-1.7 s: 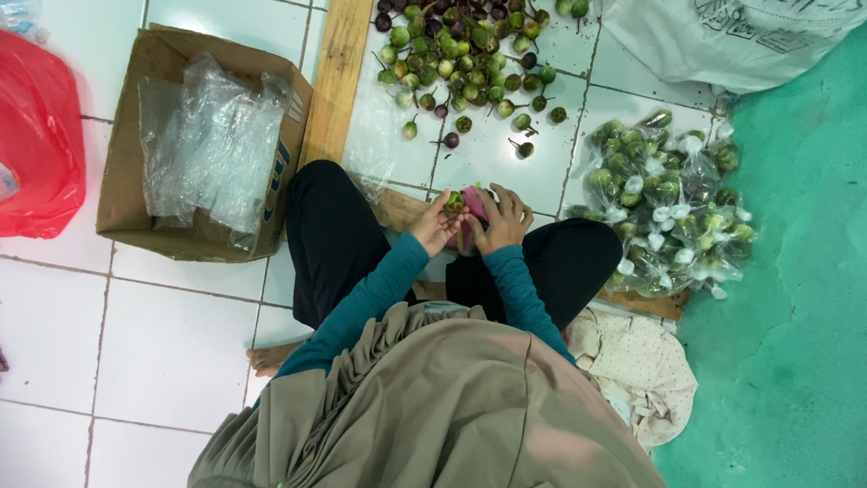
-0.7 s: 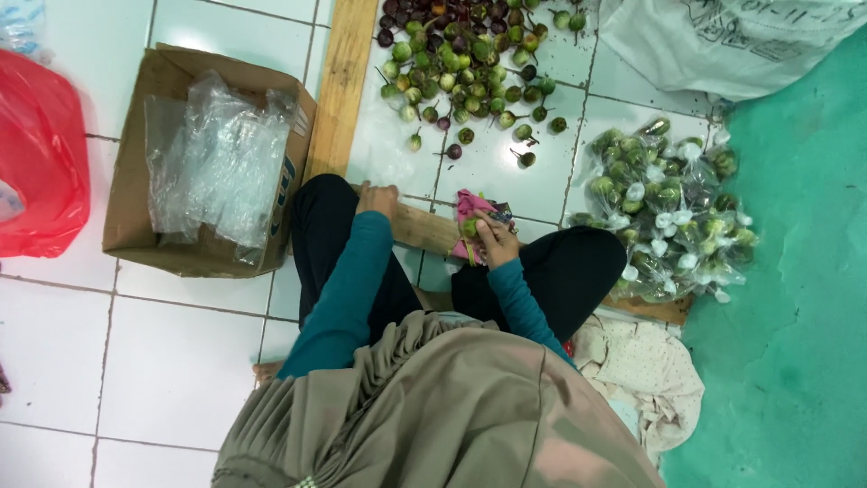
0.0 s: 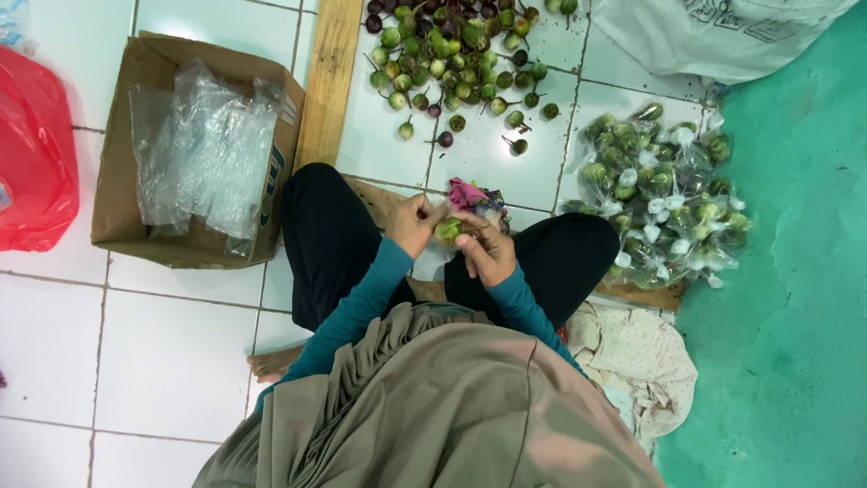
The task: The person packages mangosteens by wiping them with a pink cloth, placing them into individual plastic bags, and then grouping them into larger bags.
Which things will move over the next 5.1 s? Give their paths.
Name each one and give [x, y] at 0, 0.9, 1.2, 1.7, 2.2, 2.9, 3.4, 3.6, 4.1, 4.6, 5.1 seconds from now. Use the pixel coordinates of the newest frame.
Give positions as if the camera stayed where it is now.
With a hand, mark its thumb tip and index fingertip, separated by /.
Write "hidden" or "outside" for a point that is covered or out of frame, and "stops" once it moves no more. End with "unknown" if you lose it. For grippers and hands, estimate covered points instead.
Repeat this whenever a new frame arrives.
pink cloth: [474, 203] [474, 203] [474, 203] [474, 203] [472, 211] [579, 159] [575, 140] [573, 140] [555, 172] [562, 218] [507, 266]
small clear plastic bag: [433, 224] [446, 229] [442, 229] [456, 199] [385, 184] [339, 168] stops
round green fruit: [448, 230] [475, 227] [466, 232] [427, 208] [392, 185] [386, 177] stops
round dark green fruit: hidden hidden hidden hidden hidden hidden hidden hidden [453, 111] [457, 165] [462, 222]
left hand: [446, 202]/[425, 221] [457, 241]/[458, 223] [453, 229]/[454, 217] [428, 201]/[432, 187] [362, 184]/[368, 169] [442, 109]/[448, 94] [445, 101]/[455, 84] [444, 99]/[452, 82] [464, 113]/[451, 104] [443, 169]/[456, 158] [464, 212]/[467, 206]
right hand: [459, 238]/[455, 215] [469, 231]/[488, 213] [462, 233]/[467, 218] [491, 196]/[488, 185] [478, 220]/[471, 203] [551, 208]/[550, 189] [544, 210]/[540, 192] [542, 210]/[539, 191] [539, 204]/[536, 187] [568, 209]/[579, 184] [472, 221]/[468, 197]

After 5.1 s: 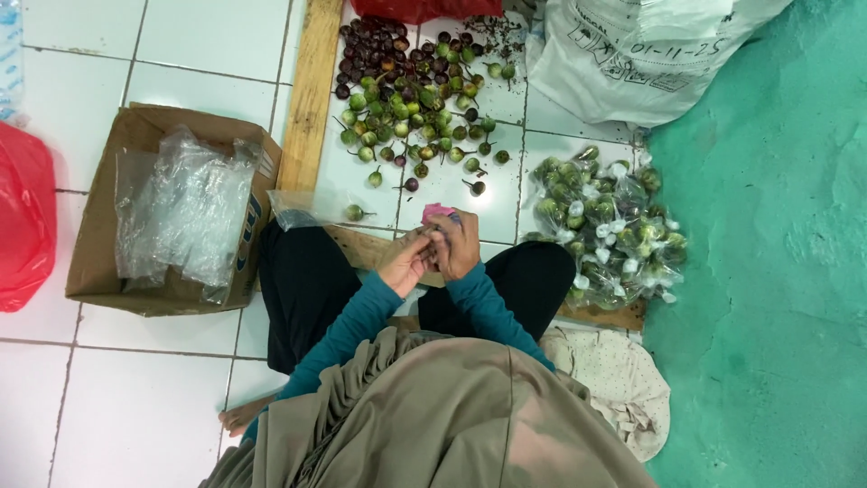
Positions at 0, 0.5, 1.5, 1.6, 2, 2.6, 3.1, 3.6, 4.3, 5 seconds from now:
pink cloth: [439, 224] [435, 212] [480, 218] [491, 216] [478, 224] [492, 218] [475, 223] [470, 227] [461, 242] [503, 239]
round dark green fruit: [428, 247] [427, 240] [463, 227] [460, 225] [461, 228] [460, 233] [456, 232] [456, 245] [434, 240] [463, 242]
left hand: [430, 237]/[432, 231] [443, 240]/[442, 218] [468, 245]/[456, 207] [462, 242]/[456, 208] [456, 244]/[460, 209] [448, 231]/[455, 235] [454, 240]/[463, 229] [447, 241]/[460, 236] [449, 251]/[434, 211] [465, 253]/[462, 224]
right hand: [433, 237]/[428, 216] [439, 224]/[451, 198] [492, 224]/[483, 212] [512, 220]/[513, 206] [483, 224]/[480, 226] [521, 223]/[515, 210] [471, 236]/[476, 232] [477, 233]/[483, 235] [484, 221]/[467, 226] [524, 250]/[522, 229]

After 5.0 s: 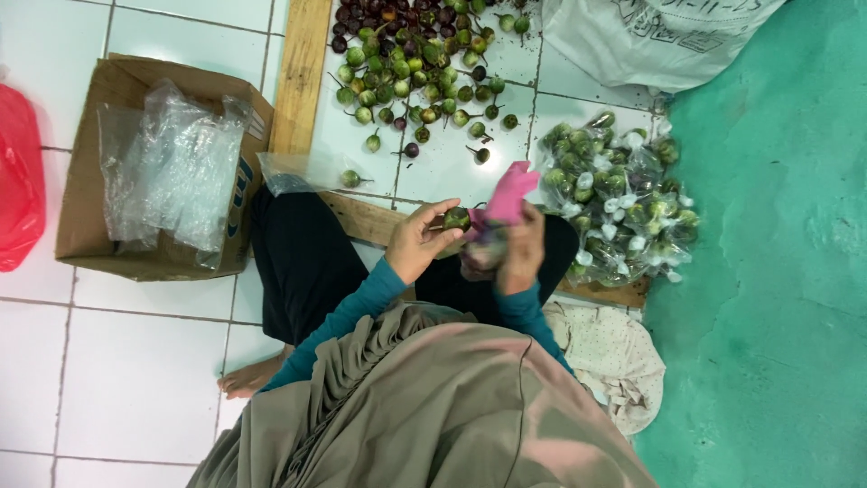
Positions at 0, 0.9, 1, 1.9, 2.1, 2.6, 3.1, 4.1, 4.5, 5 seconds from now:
pink cloth: [499, 217] [459, 189] [459, 189] [459, 189] [459, 189] [459, 189] [459, 189] [485, 202] [508, 213] [508, 202]
small clear plastic bag: [305, 174] [305, 174] [305, 174] [312, 169] [318, 171] [409, 197] [413, 208] [348, 153] stops
round green fruit: [349, 178] [349, 178] [349, 178] [349, 178] [350, 182] hidden hidden [376, 185] stops
round dark green fruit: [457, 218] [439, 212] [431, 214] [452, 221] [451, 219] [436, 199] [410, 204] [361, 180] stops
left hand: [457, 230]/[456, 199] [437, 217]/[426, 193] [433, 219]/[424, 196] [281, 174]/[274, 171] [299, 163]/[294, 165] [408, 211]/[410, 210] [413, 221]/[415, 218] [293, 198]/[287, 183] [402, 151]/[405, 142] [407, 140]/[394, 128]
right hand: [520, 230]/[520, 206] [451, 207]/[443, 197] [441, 206]/[431, 199] [464, 209]/[453, 203] [463, 207]/[452, 202] [450, 194]/[449, 195] [418, 204]/[411, 198] [510, 214]/[511, 206] [549, 222]/[541, 218] [522, 214]/[519, 205]

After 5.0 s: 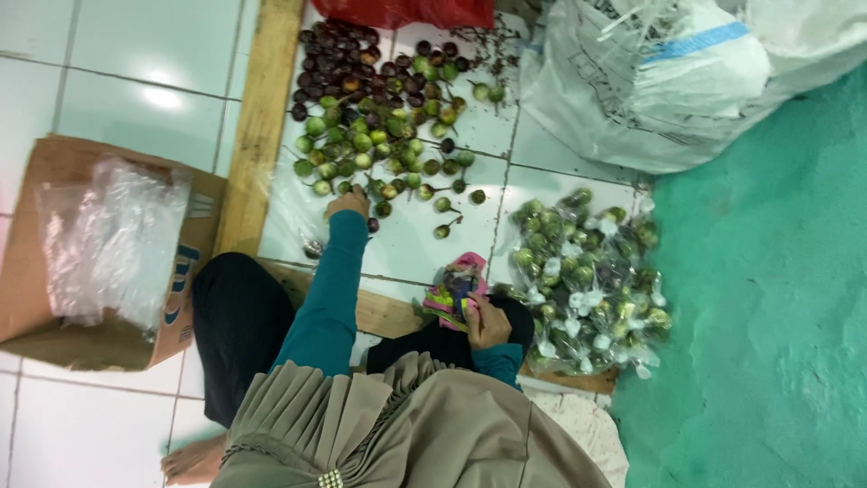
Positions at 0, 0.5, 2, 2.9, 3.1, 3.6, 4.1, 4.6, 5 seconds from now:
pink cloth: [458, 290] [453, 284] [400, 354] [397, 320] [411, 299] [375, 306] [384, 311] [396, 309] [387, 324]
round purple fruit: [360, 209] [367, 224] [348, 378] [344, 354] [332, 341] [342, 343] [353, 345] [362, 346] [359, 352]
left hand: [365, 202]/[354, 188] [372, 230]/[365, 216] [368, 388]/[333, 336] [358, 362]/[324, 315] [348, 351]/[305, 301] [376, 349]/[331, 287] [368, 346]/[348, 287] [381, 354]/[362, 296] [380, 357]/[358, 298]
right hand: [469, 308]/[468, 296] [447, 307]/[457, 284] [390, 360]/[395, 355] [391, 319]/[386, 314] [431, 307]/[422, 297] [387, 309]/[392, 302] [382, 318]/[392, 313] [390, 322]/[399, 320] [373, 338]/[392, 326]

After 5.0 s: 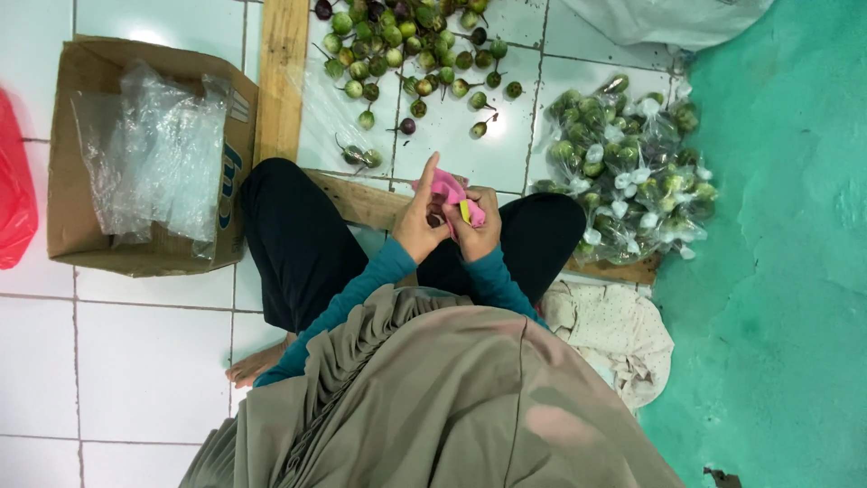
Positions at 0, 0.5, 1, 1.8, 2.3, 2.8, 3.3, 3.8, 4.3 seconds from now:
pink cloth: [452, 199] [466, 193] [474, 193] [458, 204] [458, 211] stops
small clear plastic bag: [337, 123] [337, 123] [337, 123] [337, 123] [337, 123] [345, 131] [372, 159] [393, 184] [368, 175]
round purple fruit: [436, 214] [436, 215] [437, 220] [414, 187] [402, 169] [438, 179] [393, 152] hidden hidden
left hand: [456, 220]/[434, 154] [450, 221]/[421, 161] [444, 227]/[424, 175] [415, 197]/[386, 174] [327, 102]/[318, 96] [309, 102]/[314, 102] [388, 169]/[394, 169] [399, 177]/[402, 174] [366, 149]/[380, 141]
right hand: [444, 206]/[462, 194] [486, 203]/[477, 174] [515, 195]/[483, 183] [420, 182]/[426, 181] [408, 158]/[405, 157] [447, 170]/[443, 169] [405, 146]/[402, 140] [395, 169]/[387, 163] [388, 171]/[391, 171]

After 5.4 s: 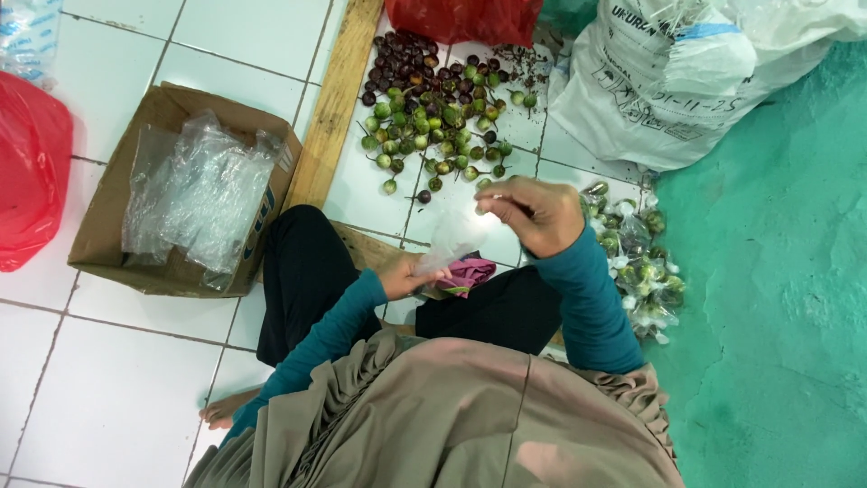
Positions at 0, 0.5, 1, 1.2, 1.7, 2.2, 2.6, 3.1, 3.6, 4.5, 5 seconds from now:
small clear plastic bag: [451, 241] [455, 268] [451, 260] [448, 261] [456, 255] [456, 269] [464, 265] [465, 270] [466, 276] [460, 286] [430, 313]
left hand: [448, 274]/[436, 287] [456, 300]/[450, 308] [446, 301]/[435, 305] [444, 299]/[431, 304] [453, 289]/[445, 278] [451, 300]/[441, 301] [458, 301]/[457, 305] [470, 312]/[468, 301] [457, 312]/[442, 312] [444, 293]/[433, 311] [436, 309]/[422, 321]
right hand: [477, 206]/[474, 194] [455, 216]/[458, 211] [483, 256]/[495, 251] [516, 236]/[522, 228] [487, 263]/[496, 265] [473, 278]/[474, 266] [513, 261]/[513, 249] [480, 249]/[481, 241] [475, 249]/[476, 243] [502, 273]/[500, 276] [432, 315]/[419, 290]

